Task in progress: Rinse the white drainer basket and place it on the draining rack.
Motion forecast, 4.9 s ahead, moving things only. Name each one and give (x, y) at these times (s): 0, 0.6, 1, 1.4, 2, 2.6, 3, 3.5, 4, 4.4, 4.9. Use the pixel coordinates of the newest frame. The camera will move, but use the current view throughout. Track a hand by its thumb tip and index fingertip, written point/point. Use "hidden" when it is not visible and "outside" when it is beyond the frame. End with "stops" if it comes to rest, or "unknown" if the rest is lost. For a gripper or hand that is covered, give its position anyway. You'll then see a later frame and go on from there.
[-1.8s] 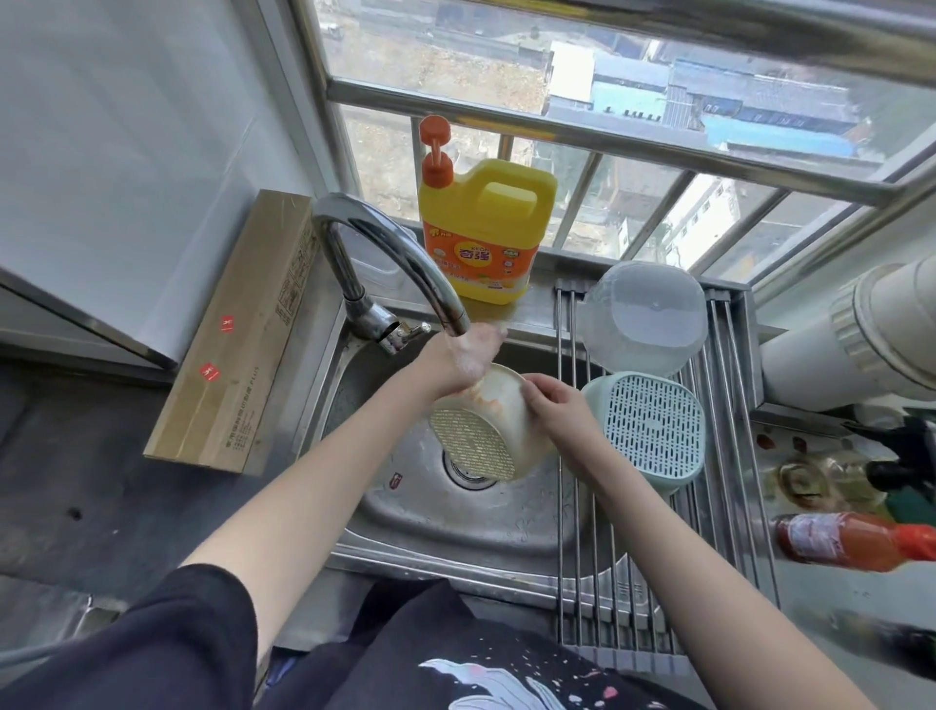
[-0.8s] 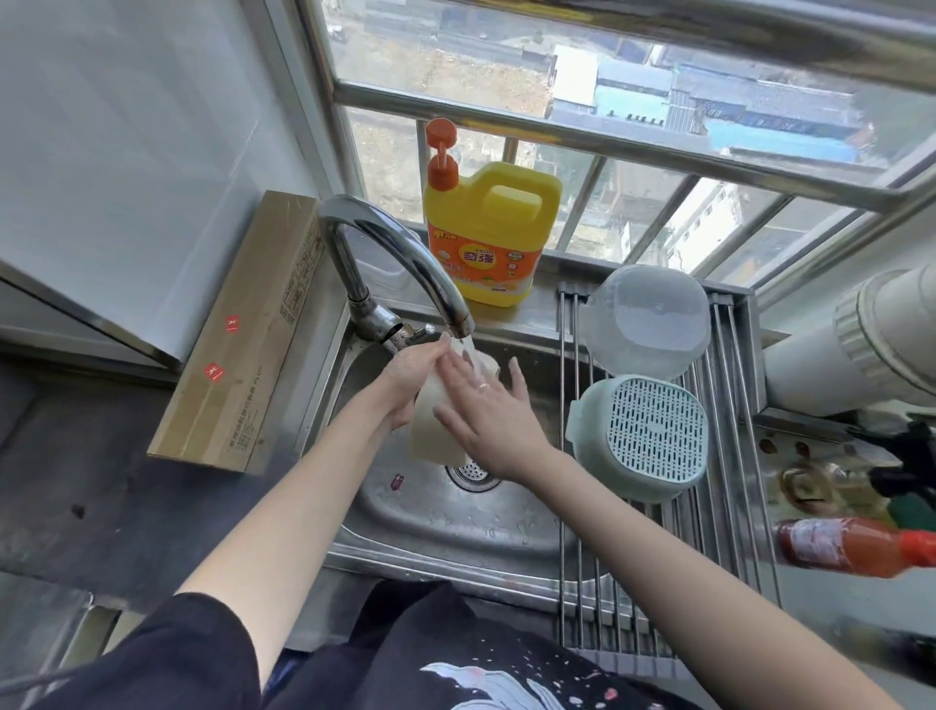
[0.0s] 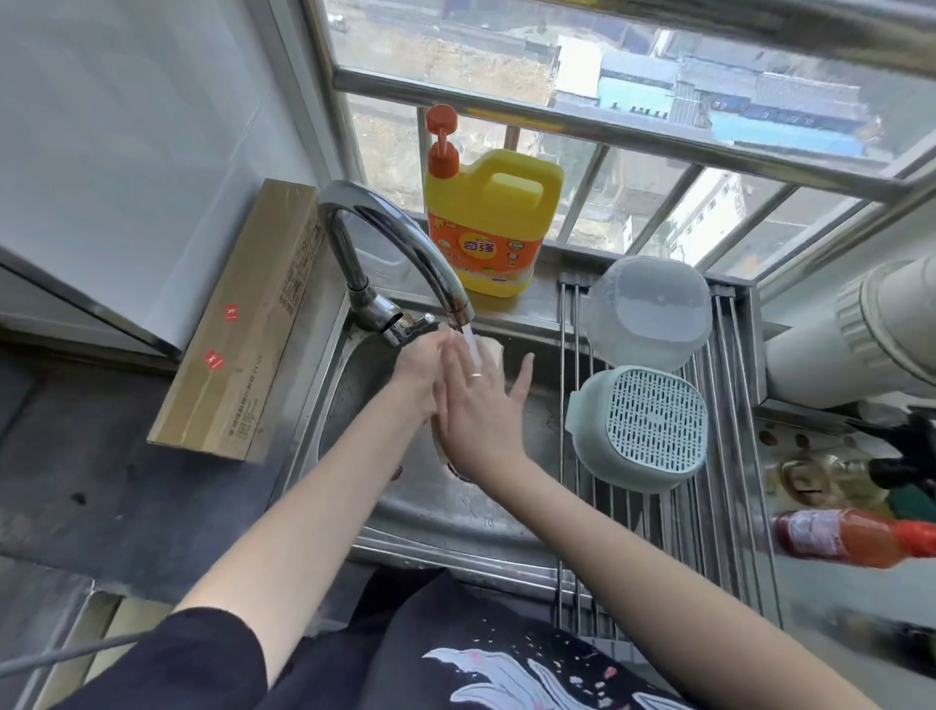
white drainer basket: (468, 398) (454, 425) (472, 428) (477, 420) (455, 417) (462, 421) (454, 397) (469, 391) (479, 424) (466, 444) (457, 403)
left hand: (452, 330)/(472, 341) (428, 334)/(430, 349) (453, 337)/(462, 361) (419, 362)/(455, 363) (445, 321)/(460, 344) (428, 344)/(465, 363) (478, 321)/(513, 368) (454, 341)/(470, 365) (462, 354)/(480, 372) (480, 364)/(483, 392) (441, 322)/(468, 342)
right hand: (443, 384)/(449, 344) (437, 351)/(437, 349) (474, 348)/(480, 352) (446, 401)/(443, 380) (465, 345)/(471, 337) (439, 399)/(435, 366) (497, 331)/(481, 338) (523, 337)/(503, 329) (469, 348)/(469, 355) (474, 367)/(463, 372) (483, 327)/(471, 328)

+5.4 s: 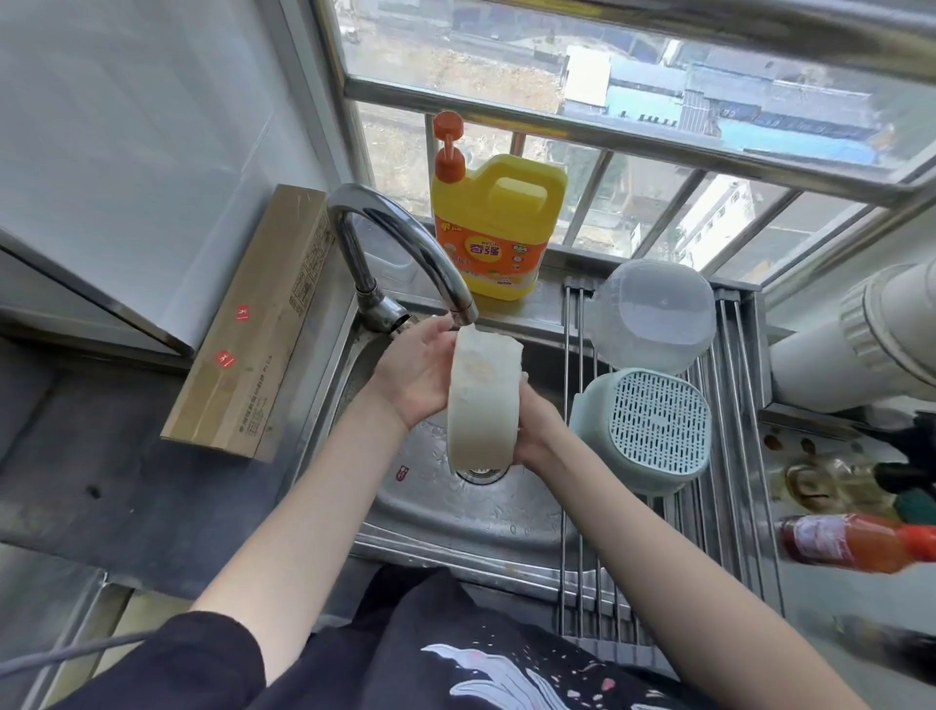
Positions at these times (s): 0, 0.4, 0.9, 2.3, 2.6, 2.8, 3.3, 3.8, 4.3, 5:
white drainer basket: (484, 400) (473, 392) (460, 411) (475, 396) (477, 385) (466, 383) (481, 371) (491, 368) (499, 385) (492, 377)
left hand: (465, 323)/(503, 341) (457, 326)/(476, 346) (457, 332)/(481, 338) (463, 307)/(508, 358) (452, 330)/(486, 330) (412, 302)/(470, 317) (486, 364)/(492, 354) (433, 329)/(462, 338) (476, 372)/(483, 370) (444, 353)/(471, 355)
right hand: (507, 364)/(489, 388) (497, 392)/(482, 390) (456, 333)/(461, 325) (511, 368)/(498, 377) (521, 358)/(495, 374) (495, 363)/(486, 383) (517, 382)/(492, 400) (542, 375)/(505, 388) (556, 384)/(518, 377) (438, 431)/(458, 426)

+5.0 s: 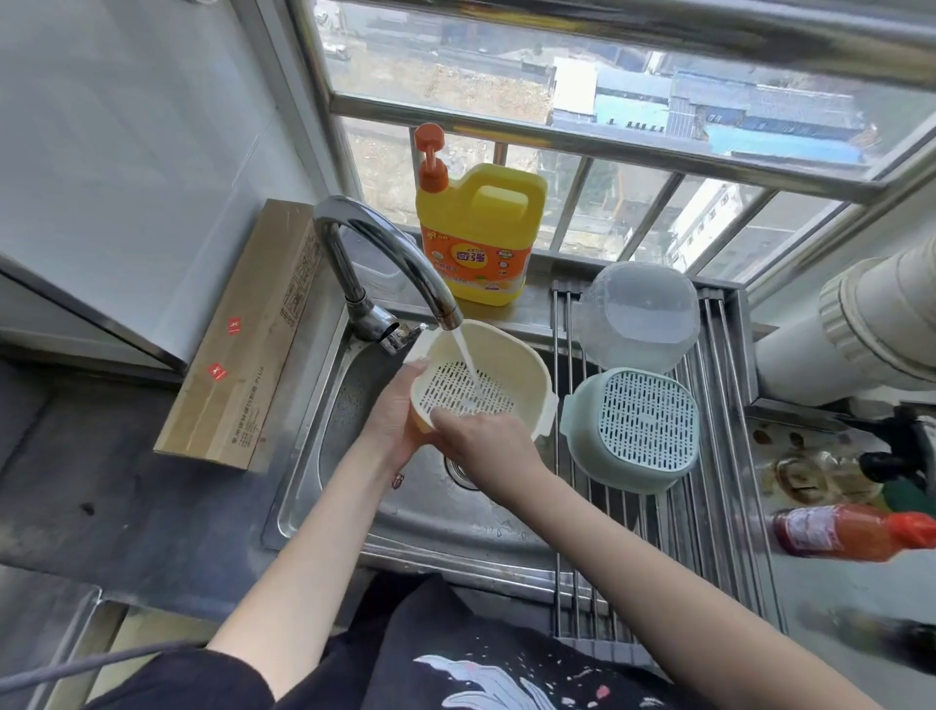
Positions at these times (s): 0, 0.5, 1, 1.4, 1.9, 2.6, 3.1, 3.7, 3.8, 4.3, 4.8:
white drainer basket: (481, 381) (469, 382) (503, 383) (489, 453) (481, 455) (455, 451) (466, 454) (435, 484) (448, 461) (427, 482) (435, 479)
chrome faucet handle: (407, 335) (407, 335) (407, 335) (413, 329) (399, 304) (402, 319) stops
left hand: (433, 358)/(460, 360) (424, 394)/(430, 387) (463, 404)/(465, 381) (413, 332)/(438, 326) (401, 305)/(412, 305) (417, 400)/(437, 436) (404, 429)/(399, 380) (350, 450)/(371, 434) (359, 447)/(378, 429) (404, 422)/(400, 434) (391, 447)/(399, 458)
right hand: (430, 436)/(449, 430) (521, 393)/(509, 383) (557, 364)/(559, 350) (538, 430)/(544, 395) (531, 434)/(539, 402) (509, 489)/(498, 418) (485, 448)/(525, 436) (425, 495)/(492, 470) (432, 491)/(503, 469) (452, 494)/(432, 500) (467, 531)/(463, 523)

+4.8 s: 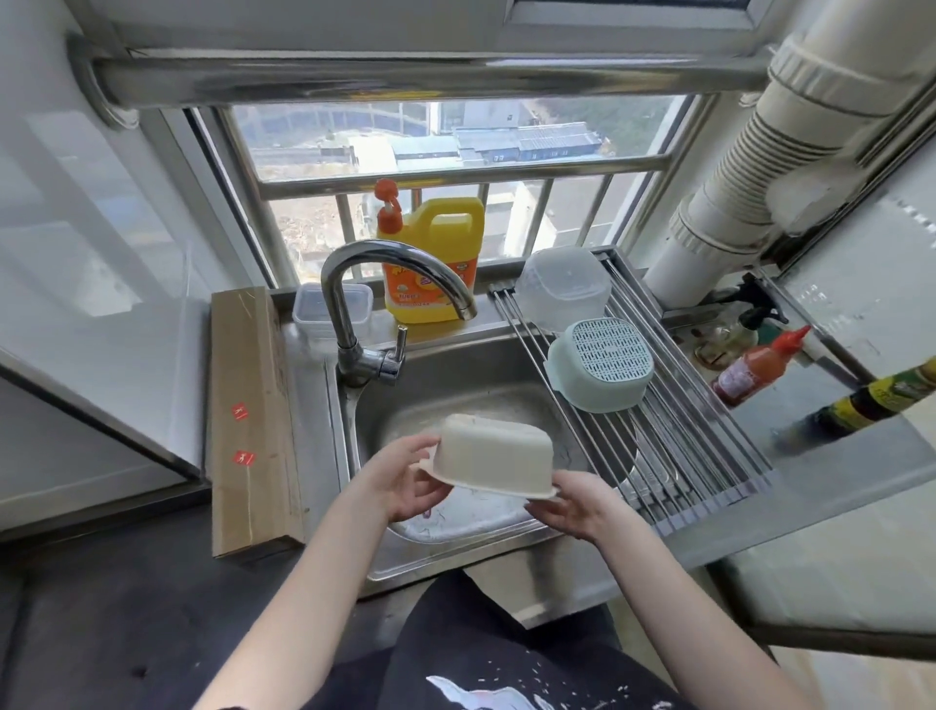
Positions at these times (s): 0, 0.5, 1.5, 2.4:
white drainer basket: (491, 455) (477, 461) (512, 470) (640, 453)
metal roll-up draining rack: (622, 398) (620, 397) (603, 397) (603, 397)
left hand: (450, 441)/(451, 457) (421, 461)/(435, 458) (464, 478)/(479, 477) (630, 472)/(588, 443)
right hand: (535, 484)/(527, 481) (608, 491)/(629, 458) (545, 430)/(541, 472) (675, 432)/(672, 414)

